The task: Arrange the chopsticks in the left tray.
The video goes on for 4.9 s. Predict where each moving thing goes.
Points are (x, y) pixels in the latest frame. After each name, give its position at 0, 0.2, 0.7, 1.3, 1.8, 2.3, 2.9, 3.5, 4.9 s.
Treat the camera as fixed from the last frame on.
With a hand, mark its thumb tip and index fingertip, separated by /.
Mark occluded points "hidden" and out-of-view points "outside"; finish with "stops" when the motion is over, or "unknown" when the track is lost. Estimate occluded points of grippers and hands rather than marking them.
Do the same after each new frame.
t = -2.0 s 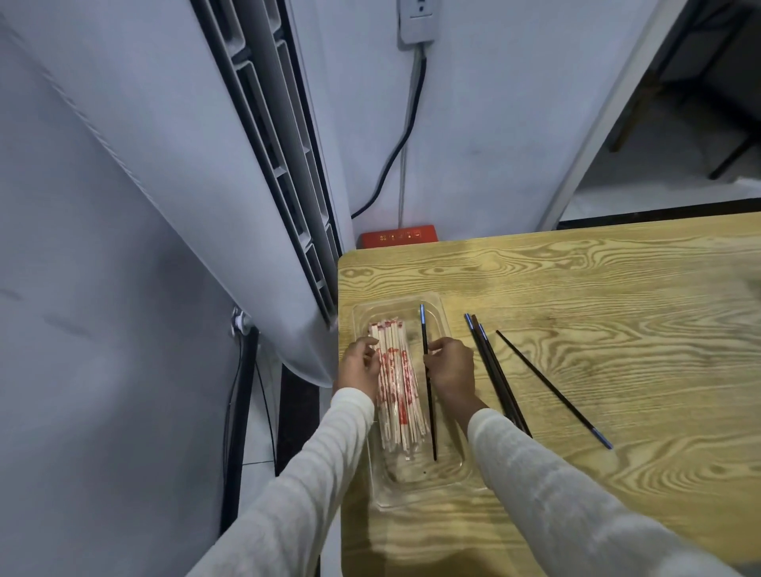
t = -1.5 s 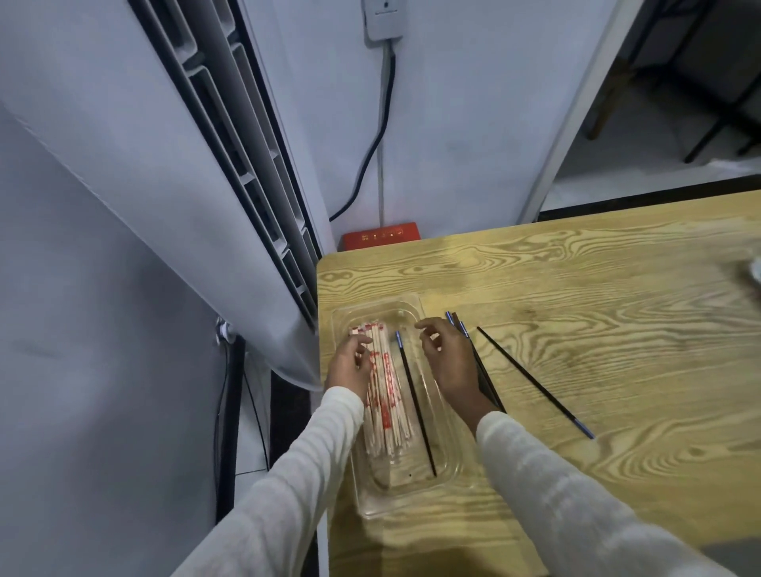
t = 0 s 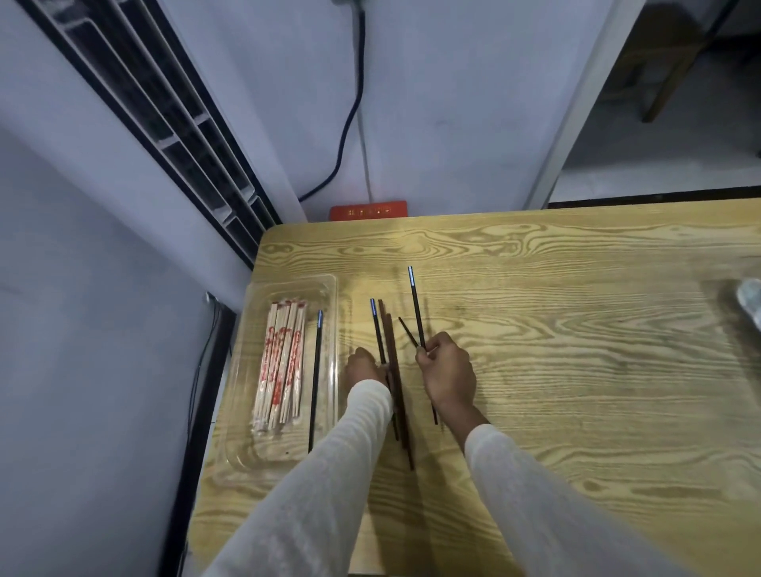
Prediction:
black chopstick with blue tip: (422, 345) (425, 344) (397, 314) (308, 380) (311, 351) stops
black chopstick with blue tip: (383, 363) (385, 360) (334, 298) (244, 307) (253, 317) (287, 337) (293, 343) (296, 337) (321, 361)
left hand: (382, 366)/(370, 364) (384, 368)/(379, 367) (335, 307)/(331, 301) (247, 325)/(250, 320) (263, 338)/(259, 334) (254, 334)/(260, 327) (252, 332)/(256, 304) (250, 331)/(257, 301) (423, 359)/(441, 337)
right hand: (421, 346)/(428, 350) (423, 345)/(429, 348) (392, 315)/(397, 319) (285, 371)/(279, 379) (291, 332)/(297, 334) (301, 322)/(306, 323) (303, 350)/(307, 335) (295, 364)/(313, 339) (469, 370)/(460, 350)

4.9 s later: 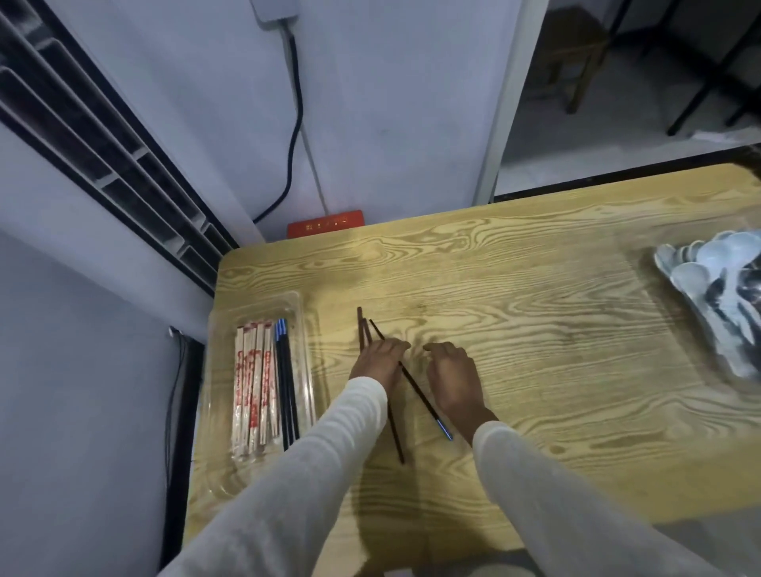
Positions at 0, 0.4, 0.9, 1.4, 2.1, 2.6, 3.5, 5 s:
black chopstick with blue tip: (411, 381) (412, 378) (380, 300) (270, 309) (214, 366) (220, 362) (233, 364) (233, 364)
brown wooden chopstick: (390, 414) (390, 414) (390, 414) (373, 375) (318, 342) (310, 339) (261, 390) (279, 391)
left hand: (392, 359)/(407, 336) (408, 360)/(416, 347) (364, 313)/(368, 306) (276, 328)/(279, 325) (273, 364)/(267, 361) (288, 372)/(284, 368) (246, 344)/(252, 320) (289, 344)/(301, 317)
right hand: (437, 363)/(427, 346) (445, 347)/(435, 331) (462, 300)/(459, 293) (381, 380)/(381, 366) (313, 341)/(327, 330) (311, 338)/(320, 328) (275, 372)/(272, 361) (328, 350)/(331, 328)

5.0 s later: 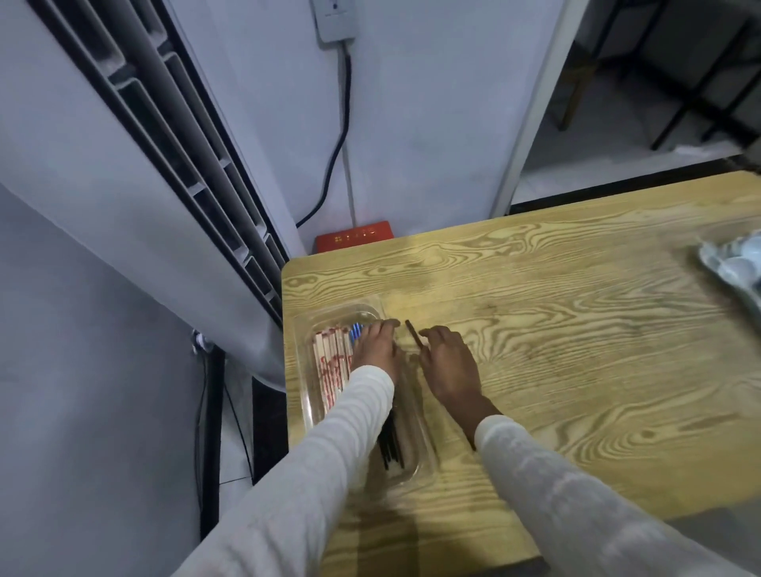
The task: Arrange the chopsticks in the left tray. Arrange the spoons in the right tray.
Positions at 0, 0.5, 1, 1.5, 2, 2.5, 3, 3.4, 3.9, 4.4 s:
brown wooden chopstick: (419, 341) (470, 364) (472, 334) (395, 344) (406, 391) (407, 384) (409, 377) hidden hidden hidden
left hand: (389, 344)/(394, 318) (436, 364)/(419, 353) (442, 363)/(431, 358) (373, 368)/(378, 366) (382, 369)/(375, 356) (422, 283)/(404, 248) (541, 317)/(534, 278) (641, 332)/(632, 295) outside/(758, 298) (748, 297)/(732, 269)
right hand: (426, 349)/(423, 328) (483, 348)/(476, 329) (488, 336)/(475, 319) (449, 333)/(437, 315) (455, 341)/(446, 320) (475, 311)/(465, 281) (624, 332)/(616, 296) (737, 341)/(734, 305) outside outside

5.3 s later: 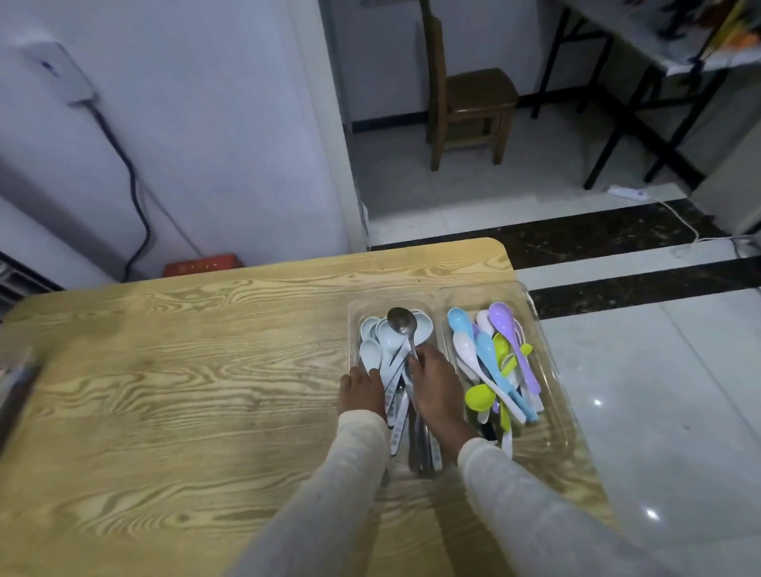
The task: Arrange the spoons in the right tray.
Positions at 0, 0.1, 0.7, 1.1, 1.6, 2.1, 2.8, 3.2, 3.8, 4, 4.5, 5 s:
oval steel spoon: (410, 343) (411, 343) (402, 336) (325, 350) (284, 399) (275, 416) (281, 416) stops
pale blue soup spoon: (371, 363) (372, 362) (359, 348) (256, 396) (253, 405) (253, 421) stops
round steel spoon: (414, 391) (414, 391) (414, 391) (414, 391) (414, 391) (414, 391) (414, 391) (417, 384) (422, 359) (429, 351) (380, 329) (303, 376)
pale blue soup spoon: hidden hidden hidden (404, 354) (404, 354) (404, 354) (404, 354) (404, 354) (401, 356) (402, 358) (324, 335) (266, 389)
left hand: (366, 387)/(371, 374) (367, 386)/(371, 372) (359, 372)/(350, 357) (263, 421)/(256, 409) (262, 427)/(256, 411) (229, 391)/(242, 382) (338, 373)/(345, 350) (380, 375)/(384, 352) (399, 379)/(386, 360) (392, 376)/(383, 361) (307, 374)/(304, 363) (270, 422)/(260, 424)
right hand: (413, 355)/(415, 359) (414, 356)/(417, 359) (404, 346)/(405, 349) (327, 364)/(329, 367) (279, 400)/(281, 412) (277, 408)/(273, 404) (417, 415)/(420, 406) (416, 412)/(417, 410) (427, 371)/(434, 375) (437, 367)/(440, 370) (385, 346)/(389, 347) (305, 393)/(312, 393)

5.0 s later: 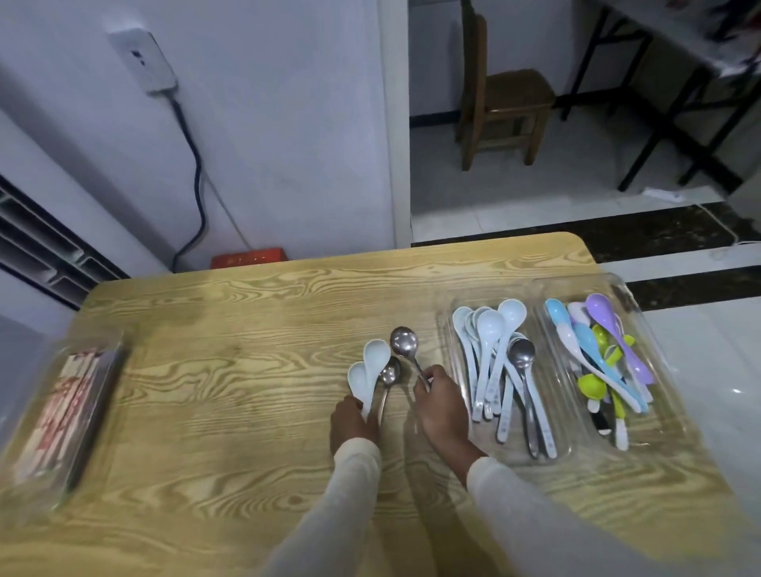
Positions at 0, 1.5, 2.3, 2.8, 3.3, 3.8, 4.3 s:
round steel spoon: (414, 360) hidden (418, 383) stops
pale blue soup spoon: (372, 374) (398, 417) stops
round steel spoon: (526, 390) (530, 370) (527, 335) (540, 326) (462, 331) (400, 375) (399, 386)
pale blue soup spoon: hidden (509, 344) (504, 348) (507, 337) (392, 362) (374, 389) hidden
left hand: (375, 406)/(362, 408) (464, 363)/(460, 348) (505, 364)/(490, 350) (504, 355)/(490, 347) (391, 398)/(380, 390) (367, 413)/(359, 407) (391, 360)/(384, 346)
right hand: (419, 378)/(422, 378) (537, 400)/(533, 387) (536, 348)/(539, 354) (547, 344)/(552, 345) (467, 350)/(472, 356) (406, 394)/(406, 394) (464, 362)/(458, 352)

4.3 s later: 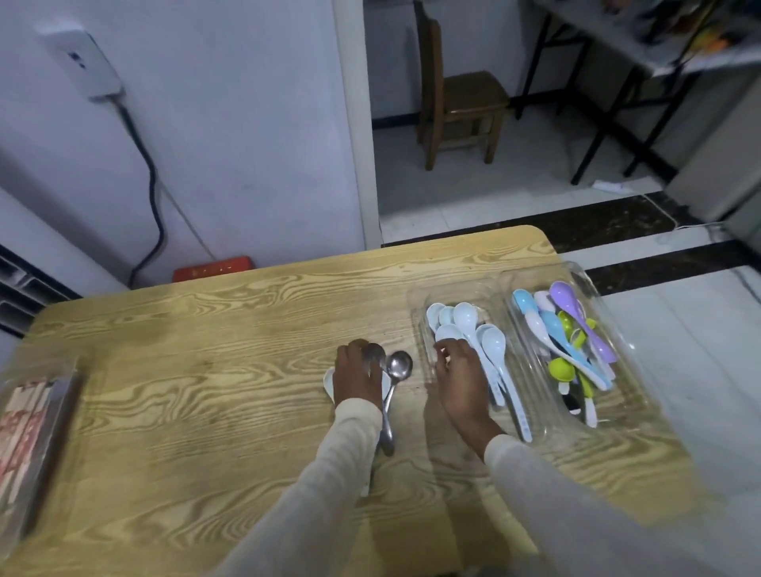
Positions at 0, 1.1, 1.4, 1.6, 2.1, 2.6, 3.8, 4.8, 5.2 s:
pale blue soup spoon: (477, 345) (494, 310) (506, 298) (504, 289) (400, 332) (350, 369) (369, 393) stops
pale blue soup spoon: (449, 339) (528, 332) (540, 317) (524, 301) (351, 385) (307, 421) (322, 433) (322, 433) hidden
pale blue soup spoon: hidden hidden hidden (473, 345) (473, 345) (473, 345) (464, 338) (445, 311) (316, 379)
pale blue soup spoon: (505, 378) (505, 378) (505, 378) (505, 378) (505, 378) (505, 378) (499, 341) (497, 292) (385, 345)
left hand: (372, 360)/(364, 347) (456, 370)/(450, 357) (467, 359)/(452, 336) (455, 343)/(442, 328) (344, 422)/(330, 408) (328, 416)/(320, 406) (467, 348)/(465, 335) (452, 335)/(447, 334) (325, 414)/(313, 414)
right hand: (443, 356)/(436, 347) (500, 341)/(501, 335) (508, 332)/(512, 325) (505, 323)/(510, 317) (406, 365)/(411, 359) (365, 394)/(370, 389) (516, 361)/(510, 353) (504, 322)/(504, 308) (391, 369)/(395, 360)

